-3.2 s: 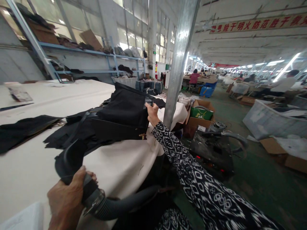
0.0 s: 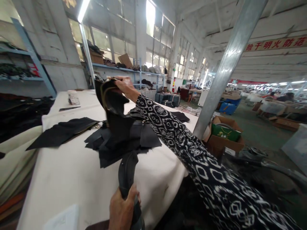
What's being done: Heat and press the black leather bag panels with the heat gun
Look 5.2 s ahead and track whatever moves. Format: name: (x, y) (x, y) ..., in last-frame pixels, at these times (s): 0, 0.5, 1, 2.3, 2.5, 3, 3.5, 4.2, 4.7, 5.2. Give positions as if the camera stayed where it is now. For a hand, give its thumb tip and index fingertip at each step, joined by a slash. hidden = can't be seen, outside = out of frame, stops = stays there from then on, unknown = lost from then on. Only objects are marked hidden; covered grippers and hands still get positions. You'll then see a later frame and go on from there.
black heat gun nozzle with grey hose: (129, 188) (126, 188) (123, 188) (138, 183) (141, 182) (130, 183) (128, 188) (124, 192) (116, 194) (125, 189)
black leather bag panel with gold zipper: hidden (124, 140) (144, 152) (152, 182) (155, 185) (141, 150) (134, 153) (130, 145) (152, 134) (163, 167)

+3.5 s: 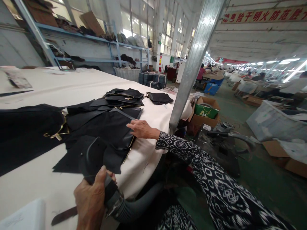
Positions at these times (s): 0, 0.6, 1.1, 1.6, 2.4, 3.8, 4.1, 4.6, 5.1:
black heat gun nozzle with grey hose: (97, 175) (90, 180) (80, 184) (90, 178) (104, 169) (92, 176) (102, 155) (116, 151) (108, 157)
black leather bag panel with gold zipper: (108, 139) (102, 132) (120, 118) (139, 150) (142, 162) (137, 130) (137, 130) (141, 147) (137, 153)
left hand: (107, 167)/(108, 174) (103, 172)/(104, 180) (96, 180)/(97, 186) unknown
right hand: (132, 134)/(128, 131) (113, 131)/(109, 133) (133, 80)/(133, 82) (134, 123)/(135, 122) (135, 137)/(135, 137) (135, 119)/(136, 120) (134, 110)/(133, 107) (128, 118)/(128, 121) (128, 124)/(126, 126)

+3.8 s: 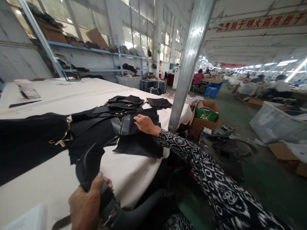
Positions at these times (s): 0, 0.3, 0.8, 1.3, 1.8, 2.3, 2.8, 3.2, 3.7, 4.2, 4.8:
black heat gun nozzle with grey hose: (94, 179) (103, 159) (116, 155) (108, 160) (101, 168) (92, 175) (102, 170) (110, 166) (111, 177) (108, 177) (107, 177)
black leather bag panel with gold zipper: (137, 134) (138, 135) (141, 152) (137, 157) (139, 157) (120, 152) (125, 153) (134, 163) (133, 176) (133, 174) (132, 169)
left hand: (106, 172)/(105, 180) (115, 155)/(113, 165) (126, 151)/(124, 161) (119, 154)/(118, 163) (112, 161)/(111, 169) (105, 169)/(106, 176) (112, 164)/(111, 174) (121, 163)/(119, 173) (123, 170)/(122, 178) (121, 170)/(120, 178) (115, 168)/(116, 176)
right hand: (135, 124)/(136, 124) (134, 115)/(134, 112) (128, 123)/(128, 126) (128, 129)/(126, 130) (133, 121)/(134, 122) (145, 140)/(151, 138) (121, 129)/(120, 126) (122, 131)/(130, 127) (130, 148)/(138, 148) (138, 151)/(144, 150) (142, 144)/(147, 144)

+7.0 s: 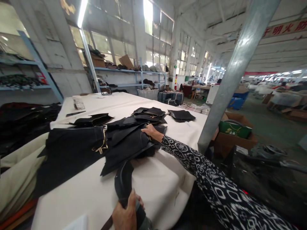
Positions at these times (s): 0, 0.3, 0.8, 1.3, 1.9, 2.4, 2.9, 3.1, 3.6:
black heat gun nozzle with grey hose: (125, 192) (125, 194) (127, 198) (125, 195) (123, 196) (125, 200) (141, 175) (143, 169) (140, 169)
black leather bag panel with gold zipper: (129, 147) (158, 122) (154, 151) (151, 152) (153, 150) (155, 148) (157, 156) (165, 170) (171, 172)
left hand: (136, 185)/(138, 198) (137, 189)/(137, 198) (138, 191)/(136, 197) (136, 188)/(134, 196) (136, 189)/(133, 196) (138, 195)/(136, 202) (151, 172)/(147, 179) (152, 166)/(150, 174) (148, 165)/(146, 173)
right hand: (139, 126)/(143, 130) (162, 107)/(162, 109) (158, 180)/(160, 175) (141, 157)/(134, 151) unknown

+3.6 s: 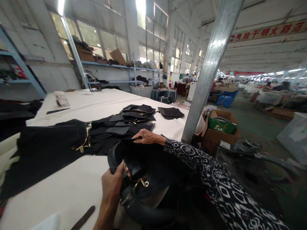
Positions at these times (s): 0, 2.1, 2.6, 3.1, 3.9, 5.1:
black heat gun nozzle with grey hose: (117, 166) (103, 185) (111, 181) (118, 176) (132, 178) (116, 191)
black leather bag panel with gold zipper: (151, 167) (141, 138) (136, 158) (139, 160) (147, 174) (140, 183)
left hand: (126, 162)/(124, 170) (116, 179)/(114, 186) (121, 177)/(119, 187) (128, 173)/(127, 185) (142, 176)/(138, 185) (125, 186)/(124, 194)
right hand: (134, 143)/(132, 143) (150, 120)/(153, 124) (151, 136)/(149, 138) (135, 135)/(132, 132) (139, 140)/(146, 144) (156, 161)/(154, 159)

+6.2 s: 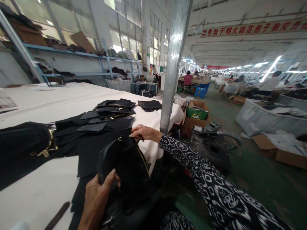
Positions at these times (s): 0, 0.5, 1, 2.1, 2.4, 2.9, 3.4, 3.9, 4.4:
black heat gun nozzle with grey hose: (107, 172) (93, 185) (102, 182) (91, 194) (90, 193) (96, 189) (97, 186) (100, 181) hidden
black leather bag panel with gold zipper: (129, 166) (122, 169) (127, 175) (131, 153) (116, 152) (117, 163) (119, 161) (128, 154) (137, 159)
left hand: (117, 170)/(115, 178) (105, 182)/(105, 192) (114, 182)/(111, 189) (108, 189)/(107, 194) (104, 182)/(104, 187) (107, 179)/(111, 188) (110, 176)/(113, 188) (110, 172)/(113, 181) unknown
right hand: (129, 138)/(134, 136) (122, 136)/(132, 133) (117, 144)/(128, 139) (101, 141)/(107, 143) (120, 137)/(118, 133) (97, 154)/(90, 153) (95, 152)/(89, 150) (106, 139)/(105, 140) (126, 139)/(129, 140)

